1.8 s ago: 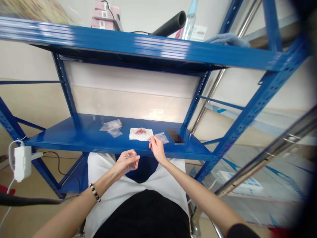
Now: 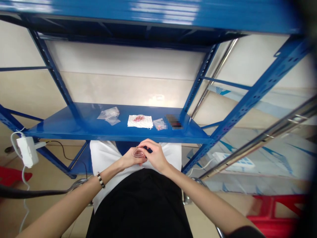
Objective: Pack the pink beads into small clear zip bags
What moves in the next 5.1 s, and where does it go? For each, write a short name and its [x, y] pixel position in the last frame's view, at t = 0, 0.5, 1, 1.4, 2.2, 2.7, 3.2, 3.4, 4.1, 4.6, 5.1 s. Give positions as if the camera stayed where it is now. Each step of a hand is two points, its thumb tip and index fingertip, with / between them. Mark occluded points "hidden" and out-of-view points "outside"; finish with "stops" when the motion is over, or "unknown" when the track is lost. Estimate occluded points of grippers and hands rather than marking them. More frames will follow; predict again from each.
small clear zip bag: [139, 154] [139, 156] [140, 157] [142, 151] [139, 149] [140, 149] [140, 148] [140, 148] [142, 149] [141, 148] [139, 148]
left hand: [148, 160]/[144, 160] [146, 160]/[144, 160] [146, 167]/[151, 160] [145, 160]/[155, 159] [138, 142]/[142, 143] [135, 141]/[135, 143] [135, 140]/[136, 142] [137, 140]/[138, 143] [139, 142]/[140, 144] [137, 140]/[137, 144] [139, 142]/[140, 147]
right hand: [141, 149]/[139, 150] [139, 153]/[137, 154] [143, 149]/[142, 152] [147, 142]/[146, 145] [144, 143]/[144, 139] [145, 141]/[145, 148] [146, 141]/[145, 148] [144, 141]/[143, 145] stops

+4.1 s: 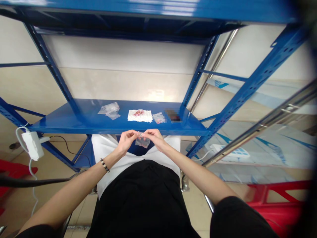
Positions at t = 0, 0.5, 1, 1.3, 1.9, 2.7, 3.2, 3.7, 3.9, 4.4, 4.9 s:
small clear zip bag: [142, 140] [141, 139] [139, 140] [140, 143] [140, 142] [160, 118] stops
small clear zip bag: [113, 116] [113, 116] [113, 116] [113, 116] [113, 116] [113, 116] [112, 114] [112, 114] [113, 110] [141, 137] [137, 141]
left hand: [140, 133]/[140, 136] [137, 132]/[138, 135] [139, 134]/[140, 138] [140, 135]/[141, 139] [139, 133]/[141, 140] [139, 134]/[141, 132] [140, 145]/[143, 141] [133, 140]/[135, 142] [132, 136]/[135, 137] [134, 128]/[139, 137] [137, 141]/[136, 142]
right hand: [143, 134]/[143, 138] [145, 133]/[144, 137] [143, 134]/[143, 138] [144, 136]/[144, 139] [145, 133]/[145, 136] [163, 109]/[165, 104] [115, 115]/[114, 113] [115, 117]/[112, 115] [119, 111]/[117, 113] [146, 131]/[148, 134] [143, 141]/[138, 137]

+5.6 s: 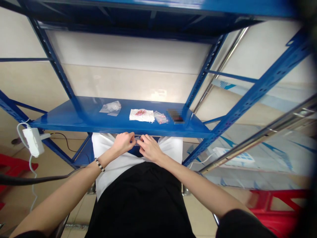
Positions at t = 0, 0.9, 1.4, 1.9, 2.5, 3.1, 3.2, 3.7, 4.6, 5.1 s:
small clear zip bag: [136, 141] [137, 134] [138, 134] [138, 140] hidden hidden hidden hidden hidden hidden
left hand: [134, 139]/[133, 141] [134, 138]/[141, 130] [137, 138]/[142, 130] [140, 142]/[144, 139] [140, 147]/[143, 146] [142, 154]/[144, 152] [141, 155]/[144, 152] [141, 156]/[143, 154] [139, 146]/[142, 143] [141, 149]/[141, 149]
right hand: [141, 146]/[139, 146] [141, 140]/[135, 137] [143, 141]/[136, 138] [142, 144]/[134, 140] [141, 152]/[134, 150] [140, 159]/[139, 158] [139, 160]/[138, 160] [138, 160]/[139, 161] [139, 151]/[137, 151] [139, 156]/[139, 158]

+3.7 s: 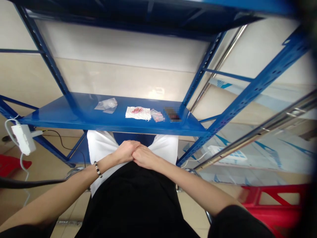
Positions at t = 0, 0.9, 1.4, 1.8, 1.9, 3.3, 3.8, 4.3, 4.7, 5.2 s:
small clear zip bag: hidden hidden hidden hidden hidden [123, 129] [132, 139] [134, 142] stops
left hand: [137, 154]/[138, 152] [135, 144]/[138, 142] [136, 148]/[137, 148] [138, 154]/[138, 152] [138, 151]/[137, 150] [131, 128]/[126, 134] [138, 140]/[134, 142] [140, 145]/[139, 146] [140, 147]/[138, 147] [138, 136]/[137, 139]
right hand: [134, 158]/[134, 160] [134, 149]/[133, 149] [134, 155]/[134, 156] [134, 160]/[137, 161] [135, 157]/[137, 159] [140, 110]/[141, 111] [136, 133]/[135, 133] [137, 138]/[136, 139] [136, 143]/[133, 143] [141, 133]/[142, 122]

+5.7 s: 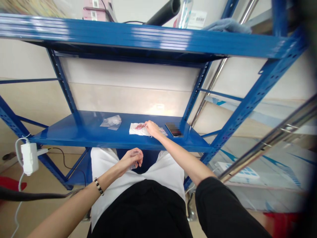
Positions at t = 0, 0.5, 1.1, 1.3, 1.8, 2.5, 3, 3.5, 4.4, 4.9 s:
small clear zip bag: [135, 159] [132, 157] [132, 153] [131, 157] [134, 157] [132, 155] [131, 150] [129, 150] [129, 151] [132, 157]
left hand: [144, 154]/[142, 156] [142, 153]/[138, 155] [142, 151]/[138, 153] [141, 151]/[138, 152] [143, 151]/[141, 154] [141, 149]/[138, 152] [140, 148]/[137, 151] [137, 144]/[134, 147] [139, 149]/[135, 151] [142, 152]/[138, 154]
right hand: [147, 127]/[146, 125] [146, 125]/[146, 125] [134, 140]/[134, 140] [134, 144]/[134, 145] [146, 123]/[145, 124] [146, 123]/[145, 124] [131, 141]/[131, 142] [142, 123]/[142, 124] [134, 135]/[134, 135] [146, 125]/[145, 125]

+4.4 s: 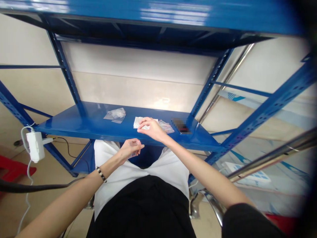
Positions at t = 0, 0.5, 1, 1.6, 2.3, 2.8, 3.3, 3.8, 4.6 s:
small clear zip bag: [134, 147] [136, 153] [134, 149] [123, 136] [120, 131] [126, 133] [130, 136] [135, 146] [130, 140]
left hand: [144, 146]/[139, 147] [147, 149]/[143, 150] [146, 148]/[140, 150] [132, 132]/[129, 135] [123, 129]/[124, 129] [133, 132]/[132, 133] [140, 136]/[135, 139] [146, 145]/[141, 148] [133, 131]/[137, 132]
right hand: [139, 130]/[139, 130] [151, 120]/[150, 120] [144, 118]/[143, 119] [152, 120]/[150, 120] [154, 120]/[152, 120] [154, 119]/[152, 119] [147, 117]/[148, 116] [147, 126]/[146, 127] [144, 126]/[141, 125]

